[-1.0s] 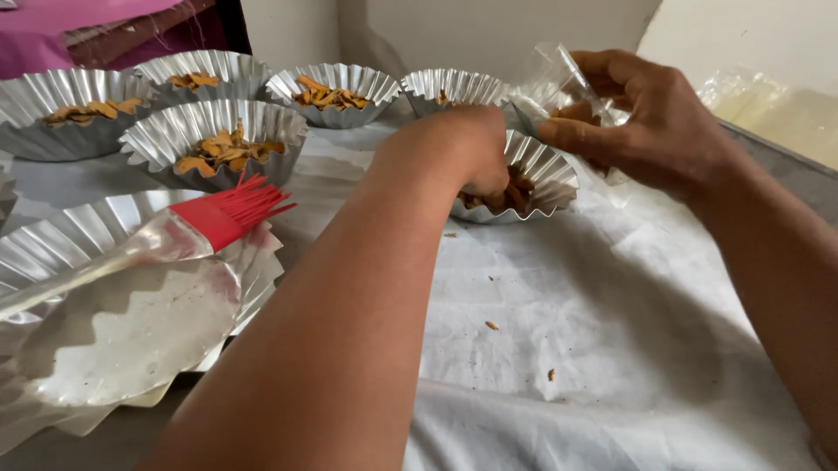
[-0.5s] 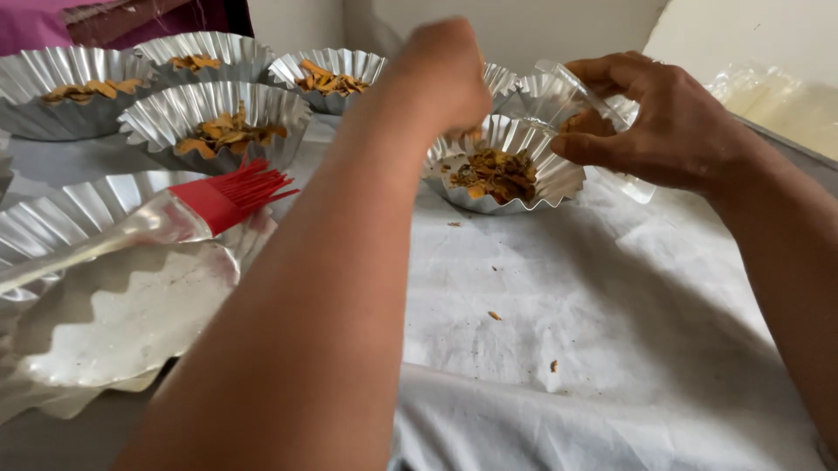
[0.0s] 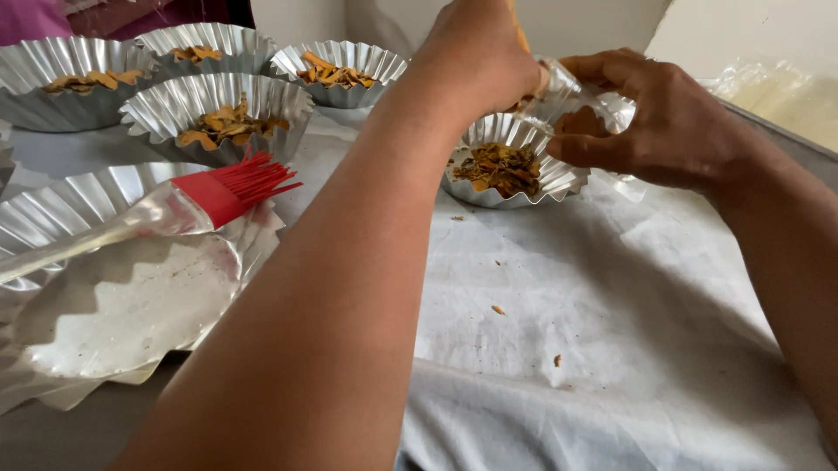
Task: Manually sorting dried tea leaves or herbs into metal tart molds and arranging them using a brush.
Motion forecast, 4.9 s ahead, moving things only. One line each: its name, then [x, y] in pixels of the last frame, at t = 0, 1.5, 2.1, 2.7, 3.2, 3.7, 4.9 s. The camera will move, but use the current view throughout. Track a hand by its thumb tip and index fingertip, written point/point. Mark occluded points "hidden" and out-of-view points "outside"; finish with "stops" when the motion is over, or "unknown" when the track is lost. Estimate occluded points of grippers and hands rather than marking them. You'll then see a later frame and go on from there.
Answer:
small clear plastic bag: [579, 111] [604, 89] [596, 93] [589, 108] [576, 114] [567, 105] [583, 104]
bunch of dried orange-brown herb pieces: [526, 97] [496, 172] [508, 180] [491, 110] [514, 110] [518, 84] hidden
left hand: [528, 82]/[513, 56] [492, 21]/[505, 22] [501, 191]/[490, 182] [503, 110]/[496, 112] [516, 102]/[503, 99] [528, 55]/[518, 56] [591, 9]/[532, 95]
right hand: [558, 159]/[564, 81] [575, 103]/[601, 97] [568, 111]/[581, 67] [563, 152]/[579, 66] [557, 161]/[561, 68] [540, 151]/[547, 82] [543, 143]/[553, 92]

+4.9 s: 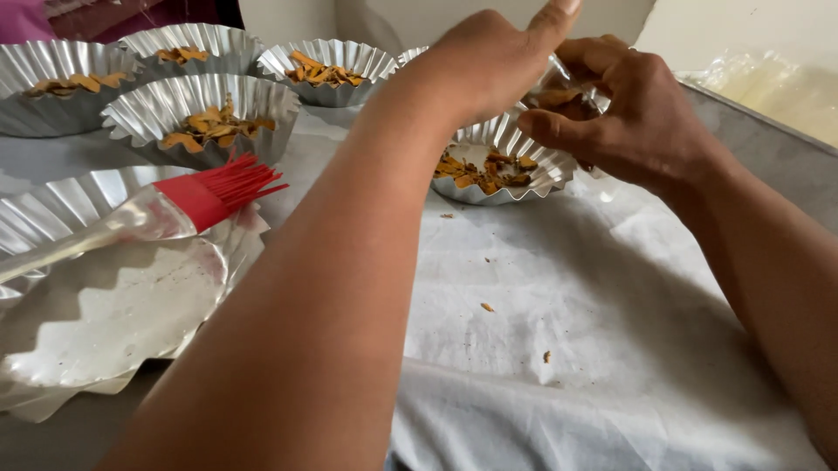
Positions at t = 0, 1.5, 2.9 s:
bunch of dried orange-brown herb pieces: hidden [481, 175] [494, 90]
left hand: outside/[516, 87] [475, 182]/[471, 164] [476, 76]/[501, 92]
right hand: [526, 135]/[537, 84] [544, 110]/[561, 49] [522, 150]/[534, 69]

